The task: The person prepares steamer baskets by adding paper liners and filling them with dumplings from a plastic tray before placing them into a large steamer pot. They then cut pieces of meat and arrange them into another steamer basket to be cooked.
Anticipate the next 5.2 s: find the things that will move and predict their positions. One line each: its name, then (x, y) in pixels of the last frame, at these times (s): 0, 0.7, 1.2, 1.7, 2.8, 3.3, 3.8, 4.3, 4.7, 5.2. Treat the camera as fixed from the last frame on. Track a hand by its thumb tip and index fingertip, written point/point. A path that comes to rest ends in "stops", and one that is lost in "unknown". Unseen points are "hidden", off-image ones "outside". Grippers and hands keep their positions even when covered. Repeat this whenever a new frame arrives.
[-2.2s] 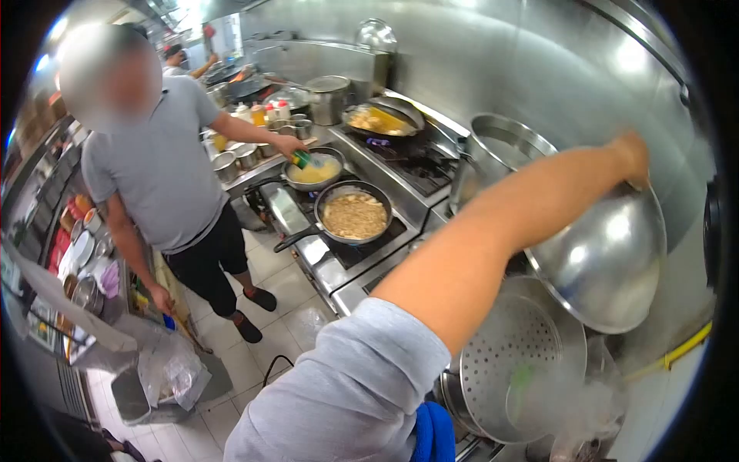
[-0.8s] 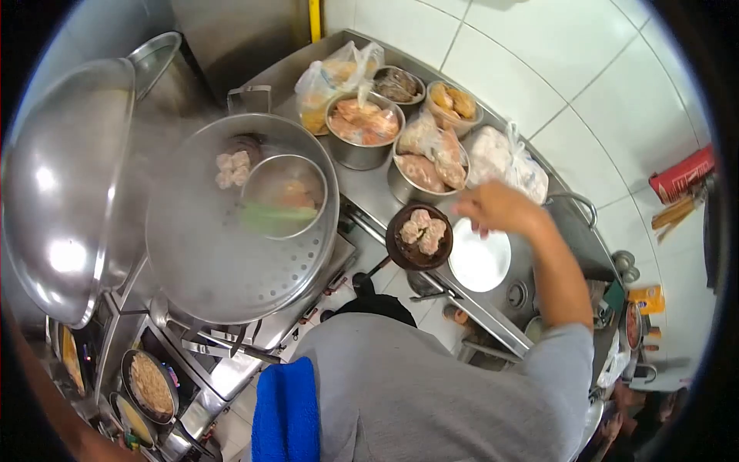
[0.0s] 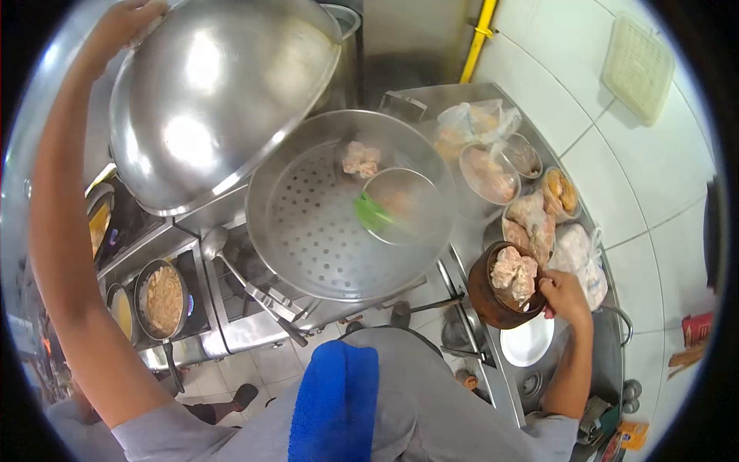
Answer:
large domed steel lid: (222, 102) (195, 142) (258, 137) (352, 181) hidden hidden hidden hidden hidden hidden
small grey rag: (148, 28) (111, 76) (162, 43) (299, 40) hidden hidden hidden hidden hidden hidden
small brown steamer basket of meat: (507, 283) (353, 149) (376, 145) hidden hidden hidden hidden hidden hidden hidden
left hand: (158, 7)/(157, 9) (119, 49)/(114, 46) (176, 27)/(169, 22) (321, 37)/(306, 12) (526, 285)/(536, 248) outside outside outside outside unknown
right hand: (544, 282)/(539, 289) (381, 135)/(387, 139) (384, 132)/(392, 132) (643, 270)/(621, 244) (490, 445)/(487, 442) outside outside outside outside unknown

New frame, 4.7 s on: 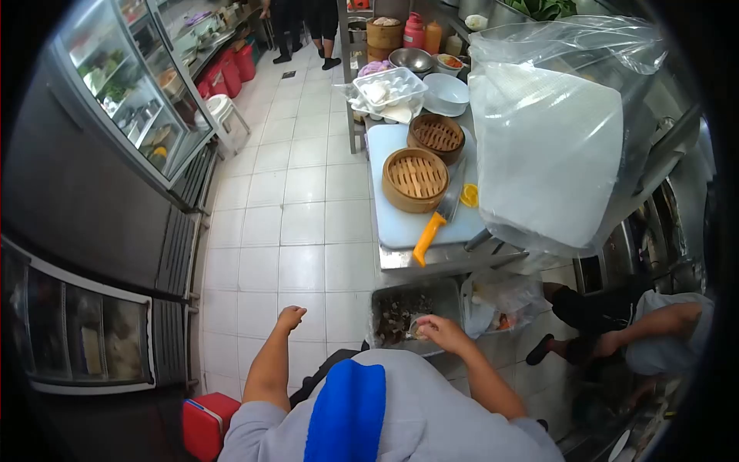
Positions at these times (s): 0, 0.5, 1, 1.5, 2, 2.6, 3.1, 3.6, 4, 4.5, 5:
round perforated paper liner: hidden hidden hidden hidden (405, 90) (405, 94) (407, 107) (416, 109) (422, 109) (450, 101) (446, 135)
folded stack of white paper liners: (398, 113) (398, 113) (398, 113) (388, 104) (375, 94) (378, 91) (374, 98) hidden hidden hidden hidden
left hand: (306, 310)/(303, 312) (338, 164)/(337, 158) (373, 83)/(373, 74) (370, 99)/(372, 88) (393, 81)/(401, 79) (406, 78)/(398, 81) (408, 100)/(403, 93) (421, 101)/(429, 106) (427, 98)/(430, 100) (442, 82)/(440, 89) (438, 92)/(436, 101)
right hand: (421, 329)/(418, 324) (437, 247)/(435, 241) (389, 189)/(390, 187) (377, 149)/(379, 150) (403, 84)/(401, 92) (406, 98)/(410, 103) (405, 104)/(424, 105) (422, 104)/(432, 110) (415, 108)/(423, 117) (467, 103)/(471, 123) (467, 134)/(469, 144)

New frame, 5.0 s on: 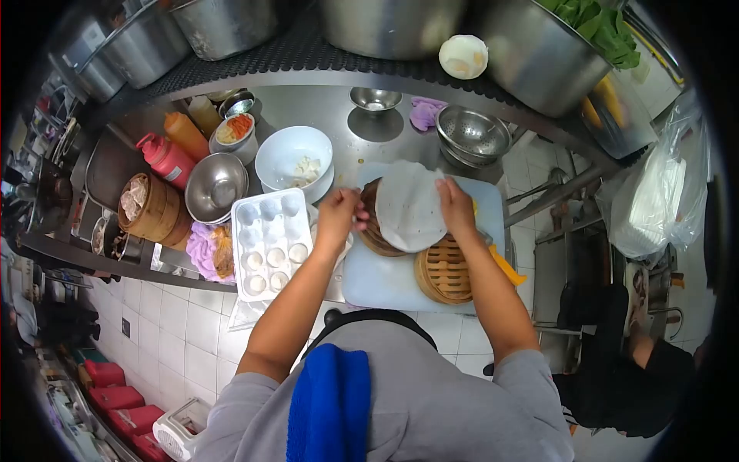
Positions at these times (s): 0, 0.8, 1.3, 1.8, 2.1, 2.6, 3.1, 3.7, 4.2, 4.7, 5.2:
white plastic dumpling tray: (273, 244) (273, 244) (273, 244) (273, 244) (273, 244) (273, 244) (272, 246) (274, 246) (272, 230) (259, 215) (285, 208)
round perforated paper liner: (411, 206) (393, 206) stops
white dumpling: (276, 256) (276, 256) hidden hidden hidden hidden (272, 258) (277, 263) (278, 249) (376, 155) (391, 211)
white dumpling: (254, 260) (254, 260) hidden hidden hidden hidden (251, 262) (257, 270) (254, 257) (250, 244) (266, 237)
white dumpling: (278, 281) (278, 281) hidden hidden hidden hidden (273, 282) (283, 287) (288, 277) (288, 240) (307, 246)
white dumpling: (298, 253) (298, 253) hidden hidden hidden hidden (297, 252) hidden hidden (284, 203) (314, 203)
white dumpling: hidden hidden hidden hidden hidden hidden (298, 277) hidden hidden (306, 219) (332, 227)
white dumpling: (256, 284) (256, 284) hidden hidden hidden hidden (254, 285) (264, 292) (263, 284) (270, 261) (283, 262)
left hand: (358, 187)/(360, 195) (361, 210)/(344, 204) (378, 222)/(383, 215) (383, 231)/(390, 206) (383, 231)/(397, 200) (379, 228)/(390, 204) (241, 240)/(229, 234) (248, 265)/(260, 261) (246, 255)/(261, 241) (229, 240)/(255, 224) (245, 237)/(269, 223)
right hand: (437, 182)/(439, 183) (434, 195)/(440, 195) (400, 236)/(402, 200) (397, 233)/(400, 198) (409, 236)/(407, 205) (407, 223)/(411, 201) (339, 240)/(337, 225) (284, 273)/(280, 251) (286, 265)/(279, 239) (373, 177)/(378, 156) (393, 217)/(401, 197)

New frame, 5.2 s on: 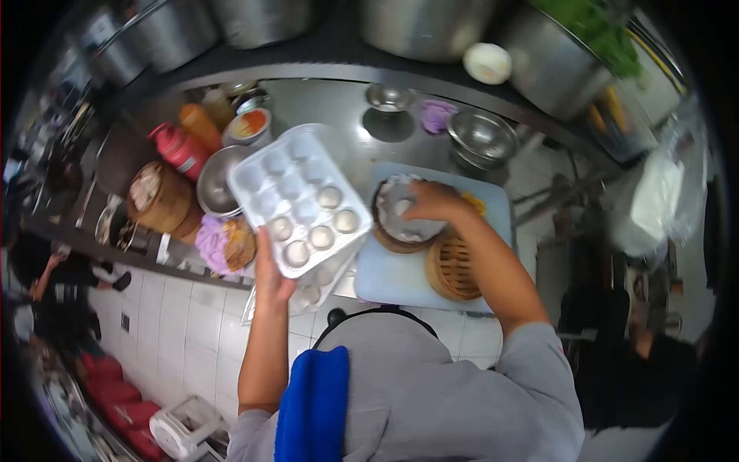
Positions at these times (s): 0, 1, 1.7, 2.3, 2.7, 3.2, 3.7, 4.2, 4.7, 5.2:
white plastic dumpling tray: (300, 201) (317, 191) (306, 200) (293, 197) (287, 190) (266, 202) (263, 218) (279, 208) (300, 232) (313, 226)
white dumpling: (281, 229) (310, 219) (377, 224) (420, 228) stops
white dumpling: (322, 238) hidden (323, 239) (321, 232) (319, 224) (393, 182) (426, 205) stops
white dumpling: (329, 198) hidden (335, 201) (326, 192) (320, 186) (291, 190) (288, 205) (303, 192) (276, 212) (277, 220)
white dumpling: (346, 221) hidden (346, 227) (341, 211) (329, 208) (315, 204) (310, 218) (326, 205) (287, 182) (269, 197)
white dumpling: (297, 254) (305, 249) (297, 250) (302, 252) (298, 246) (283, 250) (283, 261) (300, 253) (339, 203) (311, 179)
left hand: (260, 227)/(283, 215) (286, 217)/(299, 214) (284, 232)/(294, 224) (278, 235)/(290, 222) (275, 225)/(287, 214) (256, 233)/(266, 221) (261, 249)/(269, 235) (282, 241)/(291, 228) (242, 231)/(232, 201) (272, 229)/(279, 220)
right hand: (406, 214)/(413, 195) (319, 229)/(312, 206) (384, 217)/(388, 203) (319, 246)/(336, 228) (313, 239)/(330, 220) (389, 191)/(395, 175) (433, 210)/(425, 199) (335, 202)/(343, 178) (289, 171)/(281, 165) (292, 240)/(286, 212)

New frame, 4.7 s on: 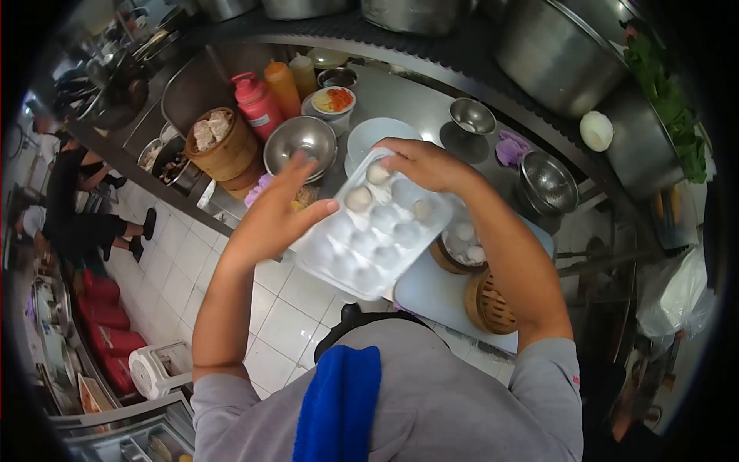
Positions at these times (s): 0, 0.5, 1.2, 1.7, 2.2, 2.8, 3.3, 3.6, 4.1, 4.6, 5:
white plastic dumpling tray: (373, 225) (383, 222) (388, 225) (393, 233) (404, 243) (392, 246) (369, 230) (380, 232) (388, 244) (384, 248) (381, 253)
white dumpling: (359, 199) (355, 207) (468, 196) (469, 214) stops
white dumpling: (378, 173) (349, 181) (352, 178) (360, 191) (373, 193) (379, 192) (466, 209) hidden hidden hidden hidden
white dumpling: (424, 210) (398, 177) hidden hidden hidden hidden hidden hidden hidden (401, 198) (399, 206)
left hand: (329, 209)/(324, 174) (345, 213)/(353, 207) (350, 207)/(366, 203) (354, 218)/(367, 213) (376, 225)/(374, 200) (376, 209)/(372, 188) (325, 203)/(345, 198) (336, 208)/(348, 198) (349, 207)/(364, 198) (345, 211)/(363, 198) (341, 206)/(360, 200)
right hand: (385, 163)/(376, 154) (364, 231)/(368, 202) (463, 209)/(467, 188) (476, 211)/(481, 204) (394, 203)/(398, 181) (380, 205)/(393, 184) (465, 220)/(472, 199) (454, 222)/(456, 206) (396, 187)/(397, 174) (410, 214)/(405, 198) (409, 218)/(405, 206)

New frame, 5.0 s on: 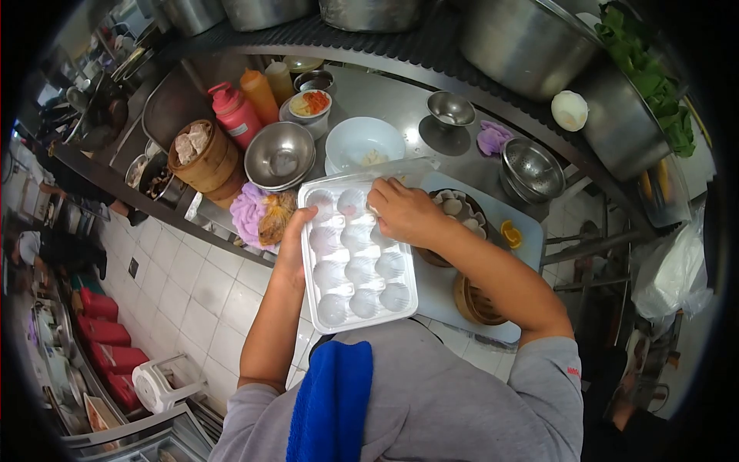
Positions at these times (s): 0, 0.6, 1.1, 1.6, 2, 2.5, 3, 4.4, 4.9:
white plastic dumpling tray: (358, 252) (349, 247) (351, 244) (361, 243) (365, 249) (500, 276) (565, 334) hidden hidden
knife with orange handle: (527, 281) (527, 281) (527, 281) (527, 281) (527, 281) (527, 281) (527, 281) (500, 340) (445, 321)
white dumpling: (374, 203) (442, 203) (440, 243) stops
left hand: (314, 208)/(334, 201) (299, 201)/(327, 192) (299, 204)/(325, 195) (309, 201)/(334, 191) (314, 209)/(341, 200) (395, 206)/(408, 202) (449, 312)/(461, 295) (348, 269)/(329, 251) (317, 250)/(306, 240)
right hand: (386, 215)/(380, 203) (446, 213)/(449, 196) (447, 244)/(447, 237) (446, 247)/(442, 235) (448, 248)/(443, 232) (534, 293)/(530, 281) (570, 350)/(571, 355) (497, 372)/(503, 349) (457, 351)/(464, 332)

